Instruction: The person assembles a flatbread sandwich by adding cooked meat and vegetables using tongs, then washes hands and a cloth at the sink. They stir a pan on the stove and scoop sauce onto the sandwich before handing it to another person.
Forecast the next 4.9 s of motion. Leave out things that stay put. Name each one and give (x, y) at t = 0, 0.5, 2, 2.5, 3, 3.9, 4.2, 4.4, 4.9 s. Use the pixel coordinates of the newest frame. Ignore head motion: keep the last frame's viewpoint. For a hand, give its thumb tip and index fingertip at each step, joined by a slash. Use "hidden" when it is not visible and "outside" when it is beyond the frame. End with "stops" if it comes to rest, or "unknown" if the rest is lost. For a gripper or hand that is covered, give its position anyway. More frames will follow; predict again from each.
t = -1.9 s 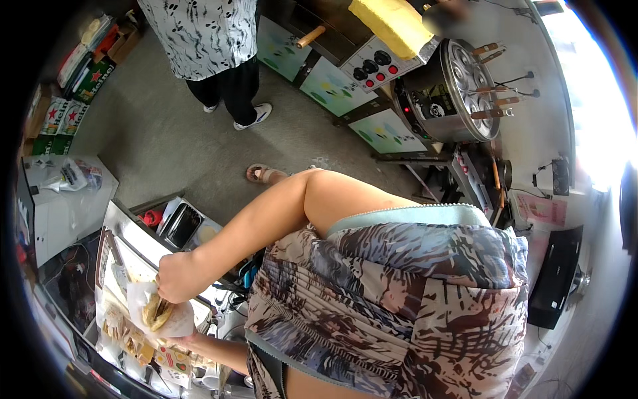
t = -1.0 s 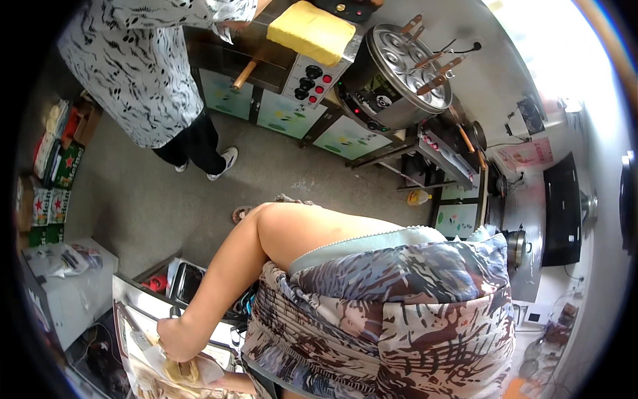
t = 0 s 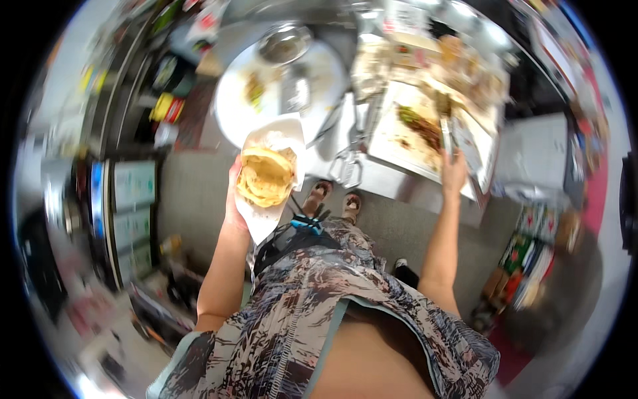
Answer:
flatbread in white paper wrapper: (267, 176) (274, 221) (313, 235) (316, 229) (309, 225) (305, 232) (288, 261) (258, 269) (218, 269)
clear plastic bag with yellow logo: hidden hidden (375, 72) (375, 72) (376, 71) (337, 120) (287, 168) (269, 186) (198, 233)
plastic bag of brown cooked meat: hidden (332, 139) (366, 114) (381, 110) (381, 110) hidden hidden hidden hidden
raw pink meat slices: hidden hidden (376, 76) (376, 76) (372, 72) (328, 123) (278, 180) (260, 201) (196, 248)
left hand: (236, 158)/(267, 151) (247, 221)/(259, 206) (300, 212)/(307, 207) (300, 210)/(306, 201) (298, 197)/(304, 190) (289, 236)/(288, 227) (269, 283)/(266, 262) (249, 291)/(242, 278) (220, 284)/(212, 275)
right hand: (444, 148)/(455, 147) (384, 146)/(378, 135) (375, 103)/(372, 101) (384, 74)/(399, 69) (383, 75)/(385, 72) (348, 104)/(347, 102) (293, 151)/(290, 155) (262, 173)/(260, 178) (184, 226)/(185, 229)

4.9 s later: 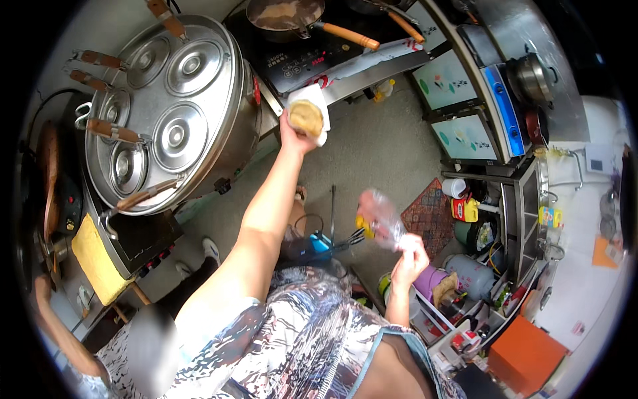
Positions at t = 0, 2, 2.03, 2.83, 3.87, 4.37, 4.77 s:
flatbread in white paper wrapper: (307, 117) (316, 86) stops
clear plastic bag with yellow logo: (380, 218) (285, 11) (287, 10) outside outside outside (522, 157)
raw pink meat slices: (373, 209) (289, 28) (290, 27) (281, 12) (276, 11) stops
left hand: (285, 110)/(307, 104) outside outside outside outside outside (342, 31)/(339, 24)
right hand: (406, 244)/(402, 244) outside outside outside outside outside (530, 161)/(528, 159)

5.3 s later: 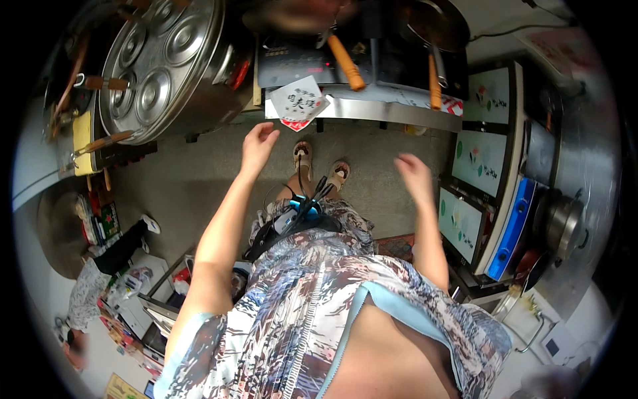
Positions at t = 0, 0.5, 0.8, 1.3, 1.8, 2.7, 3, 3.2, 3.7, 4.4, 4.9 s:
flatbread in white paper wrapper: (298, 103) (292, 107) (274, 115) (224, 114) (204, 145) (164, 266) (158, 279) (156, 277) (152, 292) (169, 351) (185, 353)
dark cooking spatula: (375, 52) (372, 45) (371, 41) (368, 34) (383, 18) (356, 24) (349, 13) (357, 8) outside hidden hidden
left hand: (277, 130)/(271, 123) (293, 115)/(289, 116) (273, 127)/(276, 122) (233, 127)/(248, 107) (212, 155)/(223, 134) (173, 254)/(173, 236) (169, 269)/(168, 252) (167, 267)/(168, 256) (170, 274)/(163, 258) (179, 337)/(171, 330) (204, 350)/(198, 346)
right hand: (403, 166)/(408, 159) (306, 105)/(318, 101) (303, 113)/(316, 101) (347, 27)/(349, 31) (392, 28)/(386, 18) (382, 40)/(376, 34) (372, 32)/(368, 25) (374, 15)/(373, 11) (368, 20)/(374, 13) (154, 281)/(153, 276) (174, 318)/(172, 322)

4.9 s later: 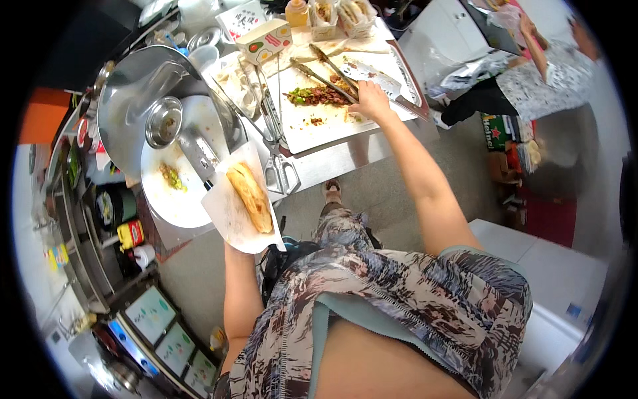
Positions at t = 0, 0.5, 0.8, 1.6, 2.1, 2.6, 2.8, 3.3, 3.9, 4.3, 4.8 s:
flatbread in white paper wrapper: (247, 198) (284, 164) (294, 137) (306, 102) (326, 92) (325, 98) (323, 98) (323, 96) (285, 116) (275, 129) (301, 111)
metal tongs with dark grip: (332, 77) (348, 75) (357, 81) (386, 80) (381, 82) (366, 83) (363, 84) (368, 80) (374, 86) (368, 104) (380, 94)
chopped meat and green pepper filling: (317, 97) (317, 97) (317, 97) (317, 97) (317, 97) (317, 97) (317, 97) (317, 97) (317, 97) (317, 97) (346, 89)
left hand: (222, 196)/(242, 183) (259, 164)/(283, 151) (277, 145)/(288, 131) (290, 106)/(291, 97) (296, 91)/(301, 83) (295, 87)/(324, 78) (292, 87)/(317, 80) (288, 85)/(313, 81) (258, 109)/(278, 97) (253, 125)/(270, 112) (276, 109)/(295, 96)
right hand: (353, 108)/(361, 88) (373, 95)/(378, 89) (381, 99)/(388, 94) (430, 97)/(427, 88) (414, 93)/(410, 85) (413, 100)/(408, 82) (412, 99)/(406, 81) (411, 94)/(405, 78) (418, 107)/(416, 86) (395, 127)/(399, 115) (414, 114)/(414, 109)

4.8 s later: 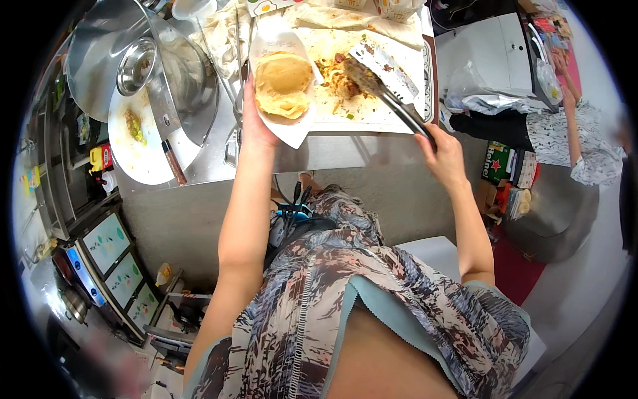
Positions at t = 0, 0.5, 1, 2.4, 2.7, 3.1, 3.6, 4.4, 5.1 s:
flatbread in white paper wrapper: (283, 86) (330, 62) (311, 73) (247, 108) (279, 96) (326, 68) (335, 65) (316, 77) (251, 115)
metal tongs with dark grip: (389, 99) (402, 86) (370, 91) (331, 87) (377, 87) (406, 83) (369, 88) (371, 95) (379, 88)
chopped meat and green pepper filling: (346, 78) (314, 61) (257, 88) (248, 105) (278, 96) (321, 69) (330, 70) (309, 81) (252, 114)
left hand: (253, 77)/(282, 65) (296, 45)/(329, 41) (268, 52)/(309, 43) (220, 96)/(248, 80) (251, 82)/(279, 70) (293, 52)/(325, 43) (297, 52)/(333, 39) (279, 55)/(316, 42) (220, 103)/(245, 81)
right hand: (419, 136)/(424, 129) (451, 130)/(456, 110) (429, 125)/(434, 99) (368, 116)/(375, 108) (412, 122)/(418, 112) (458, 130)/(464, 113) (437, 126)/(431, 88) (424, 133)/(433, 120) (400, 117)/(408, 110)

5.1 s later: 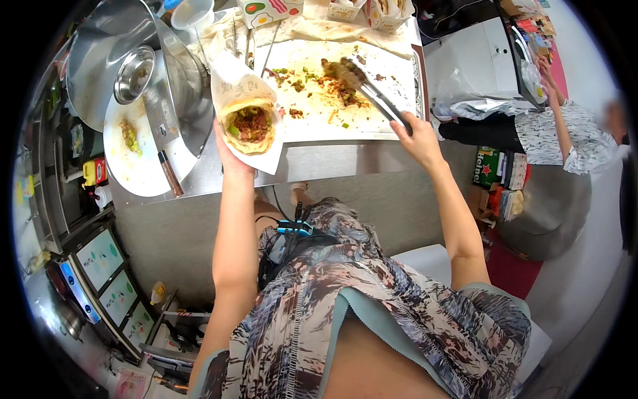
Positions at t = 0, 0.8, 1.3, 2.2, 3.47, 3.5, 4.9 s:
flatbread in white paper wrapper: (248, 125) (233, 135) (260, 121) (321, 83) (304, 86) (303, 89) (234, 126)
metal tongs with dark grip: (374, 97) (323, 114) (348, 108) (364, 115) (363, 111) (368, 105) (355, 112)
chopped meat and green pepper filling: (249, 125) (234, 135) (261, 122) (319, 85) (302, 93) (303, 89) (235, 126)
left hand: (218, 112)/(243, 92) (203, 126)/(229, 105) (231, 108)/(260, 88) (286, 65)/(318, 52) (272, 71)/(303, 54) (270, 72)/(300, 55) (205, 118)/(234, 95)
right hand: (395, 124)/(402, 118) (328, 151)/(343, 145) (368, 141)/(377, 141) (400, 156)/(412, 138) (402, 162)/(410, 138) (406, 160)/(413, 138) (379, 141)/(387, 133)

